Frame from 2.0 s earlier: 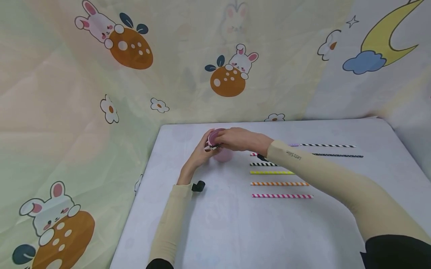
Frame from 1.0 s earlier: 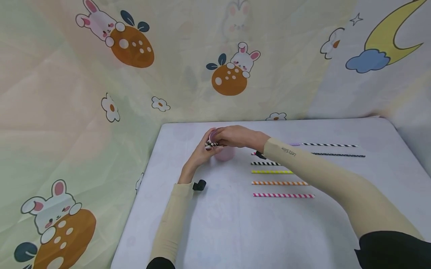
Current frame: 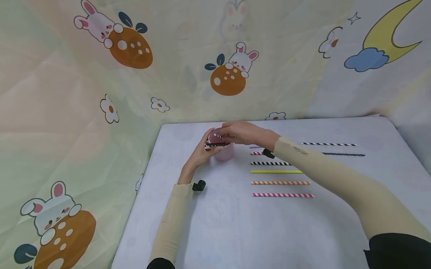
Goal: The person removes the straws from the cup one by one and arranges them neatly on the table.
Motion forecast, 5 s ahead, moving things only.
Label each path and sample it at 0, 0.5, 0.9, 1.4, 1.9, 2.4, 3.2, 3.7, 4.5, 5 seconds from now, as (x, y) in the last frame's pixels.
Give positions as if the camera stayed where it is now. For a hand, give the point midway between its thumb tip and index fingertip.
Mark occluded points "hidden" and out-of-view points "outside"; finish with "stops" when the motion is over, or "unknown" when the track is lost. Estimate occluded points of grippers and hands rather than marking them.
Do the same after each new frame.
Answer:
white straw with black stripes: (219, 136) (221, 131) (223, 126) (233, 123) (254, 123) (273, 122) (308, 135) (322, 146) (339, 162) (338, 163)
right hand: (222, 141) (225, 135) (226, 131) (236, 129) (257, 130) (276, 131) (313, 144) (330, 153) (337, 165) (336, 166)

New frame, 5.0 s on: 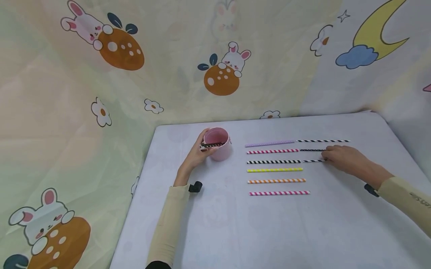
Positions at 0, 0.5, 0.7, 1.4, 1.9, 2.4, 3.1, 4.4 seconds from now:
white straw with black stripes: (331, 160) (332, 160) (332, 160) (348, 163) stops
right hand: (330, 162) (330, 163) (330, 163) (324, 156) (308, 147) (284, 139) (242, 138) (208, 149)

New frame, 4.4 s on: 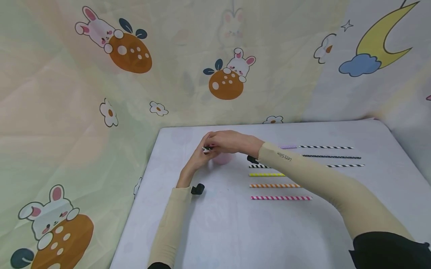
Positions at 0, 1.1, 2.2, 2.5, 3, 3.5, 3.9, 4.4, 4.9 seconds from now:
plain black straw: hidden (211, 145) (220, 133) (224, 133) (239, 132) (260, 135) (280, 139) (303, 144) (327, 154)
right hand: (211, 151) (214, 147) (221, 138) (225, 139) (237, 137) (259, 141) (283, 145) (310, 150) (331, 161)

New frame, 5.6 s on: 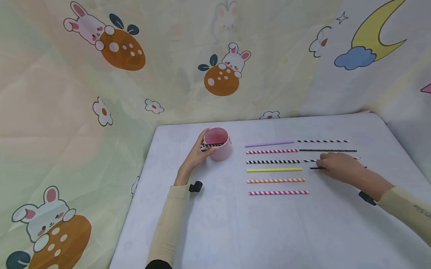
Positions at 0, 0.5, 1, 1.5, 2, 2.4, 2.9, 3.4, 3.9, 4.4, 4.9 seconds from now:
right hand: (323, 171) (321, 170) (318, 169) (300, 156) (272, 146) (251, 143) (228, 141) (213, 144) (211, 146) (211, 145) (211, 142)

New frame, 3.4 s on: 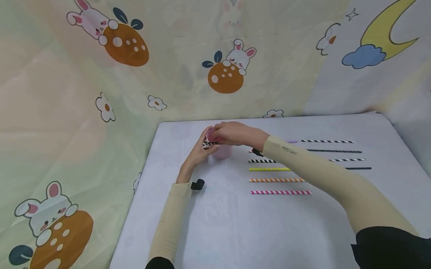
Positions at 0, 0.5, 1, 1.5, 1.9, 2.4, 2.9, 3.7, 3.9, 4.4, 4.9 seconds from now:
black straw with white patterns: hidden (210, 142) (210, 141) (210, 136) (218, 128) (236, 115) (267, 131) (325, 159) (331, 163) (339, 179) (341, 180)
right hand: (216, 143) (214, 144) (214, 143) (215, 140) (220, 129) (237, 118) (269, 135) (326, 165) (333, 170) (338, 183) (339, 183)

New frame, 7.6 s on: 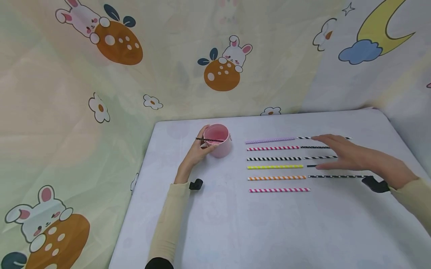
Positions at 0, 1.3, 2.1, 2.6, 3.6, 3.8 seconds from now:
right hand: (316, 153) (251, 133) (220, 134) (211, 141) stops

